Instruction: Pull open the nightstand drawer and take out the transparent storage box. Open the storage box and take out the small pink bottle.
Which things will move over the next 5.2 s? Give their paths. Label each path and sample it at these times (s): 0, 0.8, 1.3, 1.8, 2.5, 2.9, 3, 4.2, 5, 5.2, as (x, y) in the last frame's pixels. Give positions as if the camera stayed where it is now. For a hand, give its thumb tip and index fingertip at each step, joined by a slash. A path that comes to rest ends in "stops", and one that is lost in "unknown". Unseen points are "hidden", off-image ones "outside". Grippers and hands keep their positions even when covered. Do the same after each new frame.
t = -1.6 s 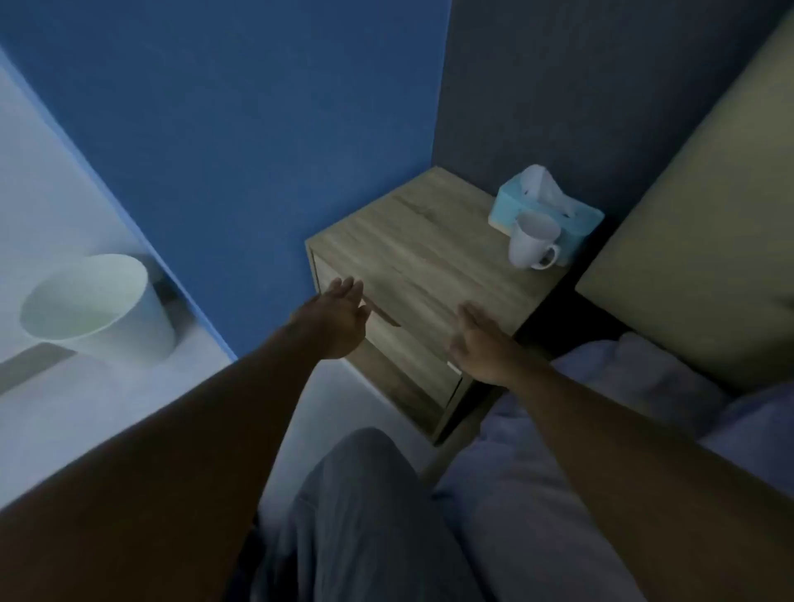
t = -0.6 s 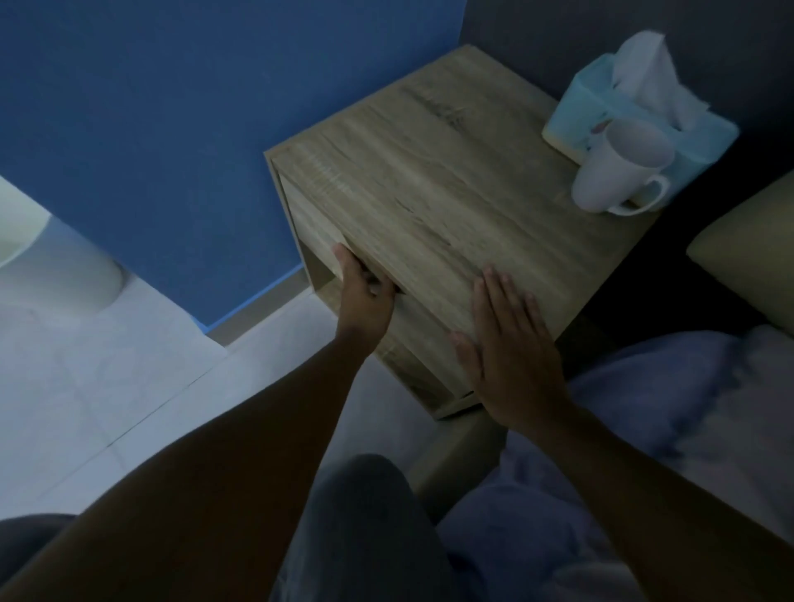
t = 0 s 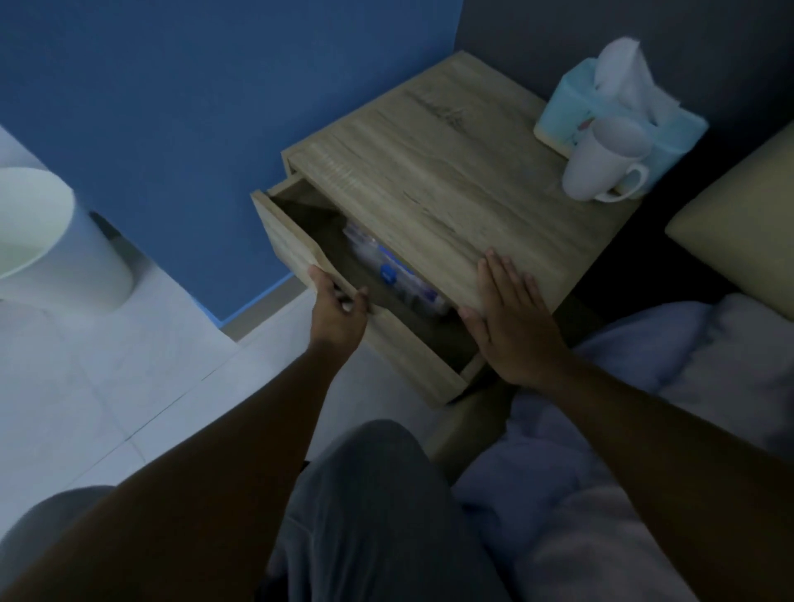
wooden nightstand drawer: (366, 304) (328, 341) (351, 335) stops
transparent storage box with blue handle: (397, 269) (397, 269) (397, 269) (359, 301) (334, 283) (329, 168) (335, 148) (364, 127) stops
pink bottle cap: hidden (352, 289) (352, 289) (356, 282) (331, 258) (328, 129) (333, 108) hidden hidden hidden
left hand: (364, 290)/(322, 259) (292, 349)/(252, 315) (277, 306)/(212, 259) (310, 271)/(297, 251) (265, 235)/(246, 228) (222, 87)/(205, 82) (229, 64)/(213, 59) (266, 108)/(246, 94) (279, 342)/(263, 289) (279, 327)/(275, 302)
right hand: (466, 306)/(485, 262) (463, 305)/(481, 260) (391, 337)/(392, 302) (405, 309)/(426, 304) (401, 298)/(405, 297) (408, 171)/(426, 184) (410, 145)/(431, 161) (466, 151)/(460, 168) (476, 318)/(454, 292) (474, 317)/(452, 284)

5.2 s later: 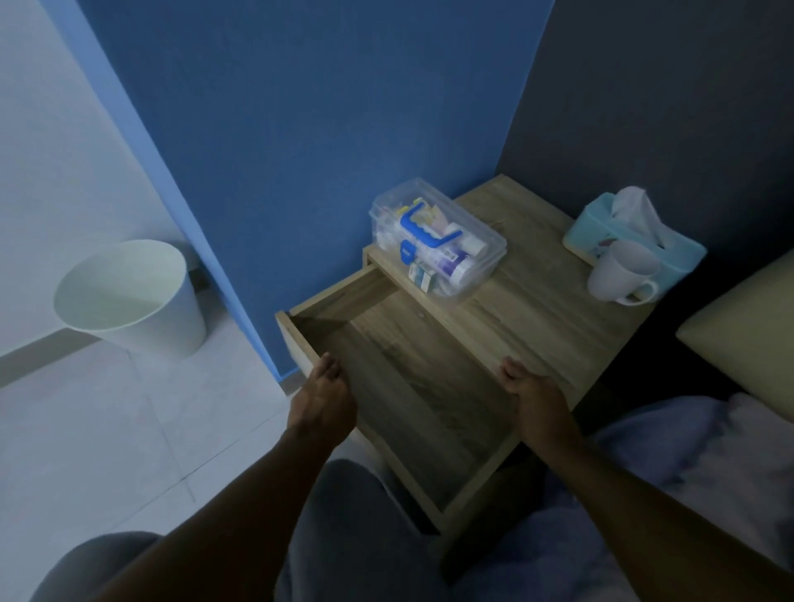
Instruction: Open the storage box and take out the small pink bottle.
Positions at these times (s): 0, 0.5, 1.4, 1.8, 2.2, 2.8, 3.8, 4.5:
small clear bottle: hidden hidden hidden hidden hidden hidden (448, 216) (468, 197)
pink bottle cap: hidden hidden hidden hidden (440, 223) (440, 223) (441, 209) (468, 185)
left hand: (363, 387)/(358, 367) (394, 287)/(390, 283) (396, 251)/(400, 251) (401, 274)/(401, 253) (402, 272)/(401, 224) (400, 271)/(402, 223) (401, 268)/(401, 226) (449, 189)/(473, 196)
right hand: (518, 392)/(499, 363) (481, 262)/(487, 243) (442, 258)/(487, 221) (447, 258)/(480, 227) (526, 176)/(511, 171) (533, 223)/(533, 209) (441, 214)/(440, 210) (468, 186)/(463, 174)

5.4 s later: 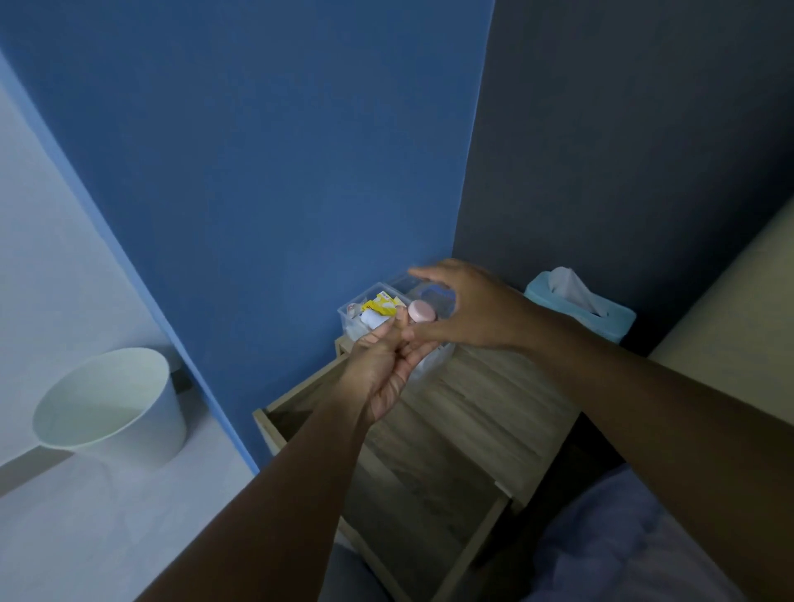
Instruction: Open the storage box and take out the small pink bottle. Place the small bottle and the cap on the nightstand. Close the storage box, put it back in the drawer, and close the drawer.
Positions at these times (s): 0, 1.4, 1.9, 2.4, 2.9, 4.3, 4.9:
small clear bottle: (417, 321) (481, 380) (498, 379) stops
pink bottle cap: (422, 312) (526, 403) stops
white mug: (568, 337) (568, 337) (568, 337) (568, 337) (568, 337) (530, 353) (532, 358)
left hand: (406, 315)/(428, 316) (487, 381)/(483, 374) (502, 378)/(488, 359) (487, 393)/(479, 368) (475, 424)/(467, 391) stops
right hand: (408, 327)/(409, 277) (519, 409)/(525, 407) (523, 410)/(532, 391) (518, 409)/(534, 387) (528, 406)/(539, 390) (514, 352)/(546, 334) (516, 362)/(550, 342)

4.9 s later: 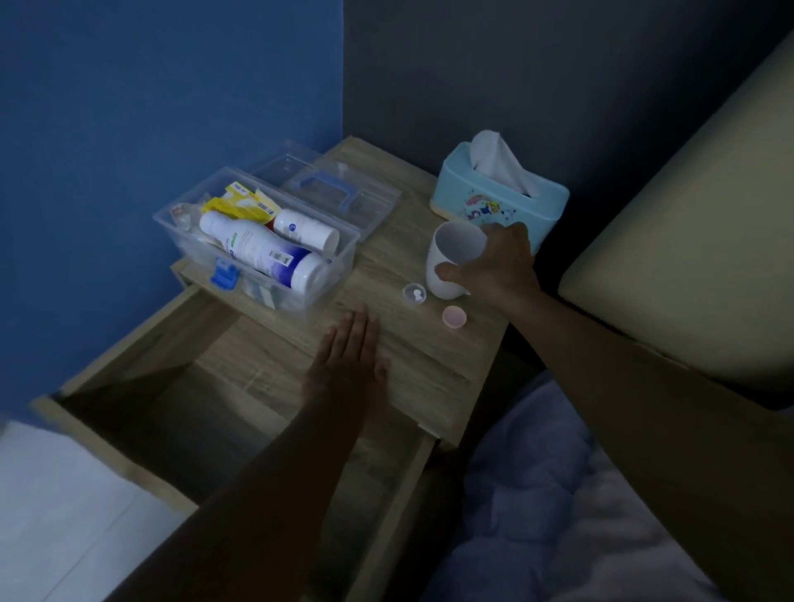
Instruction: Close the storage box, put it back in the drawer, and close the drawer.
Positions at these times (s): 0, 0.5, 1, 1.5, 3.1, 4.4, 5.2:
transparent storage box with blue handle: (259, 241) (259, 241) (261, 236) (242, 238) (248, 232) (229, 311) (269, 427)
left hand: (388, 357)/(374, 311) (299, 367)/(286, 327) (241, 313)/(194, 238) (240, 317)/(196, 246) (234, 285)/(206, 247) (128, 271)/(122, 301) (200, 407)/(205, 409)
right hand: (436, 267)/(476, 235) (373, 241)/(380, 212) (390, 167)/(360, 180) (288, 252)/(298, 222) (282, 281)/(277, 252) (327, 285)/(347, 278) (338, 432)/(347, 416)

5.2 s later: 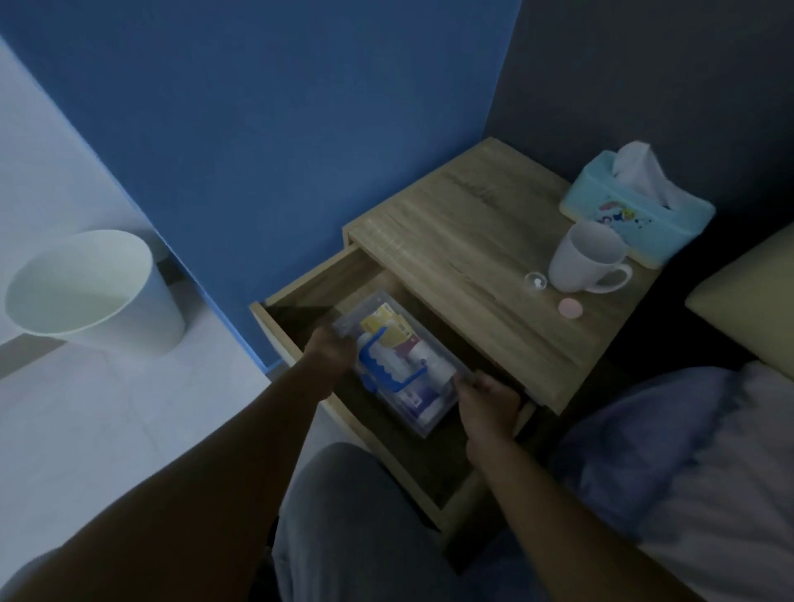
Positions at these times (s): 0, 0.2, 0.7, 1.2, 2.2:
wooden nightstand drawer: (385, 385) (385, 385) (385, 385) (385, 390) (422, 348)
left hand: (359, 333)/(357, 337) (359, 339)/(356, 339) (355, 338)/(361, 334) (333, 365)/(278, 311) (400, 334)/(369, 303)
right hand: (457, 378)/(463, 369) (455, 377)/(461, 369) (456, 376)/(475, 354) (507, 376)/(509, 334) (529, 393)/(526, 353)

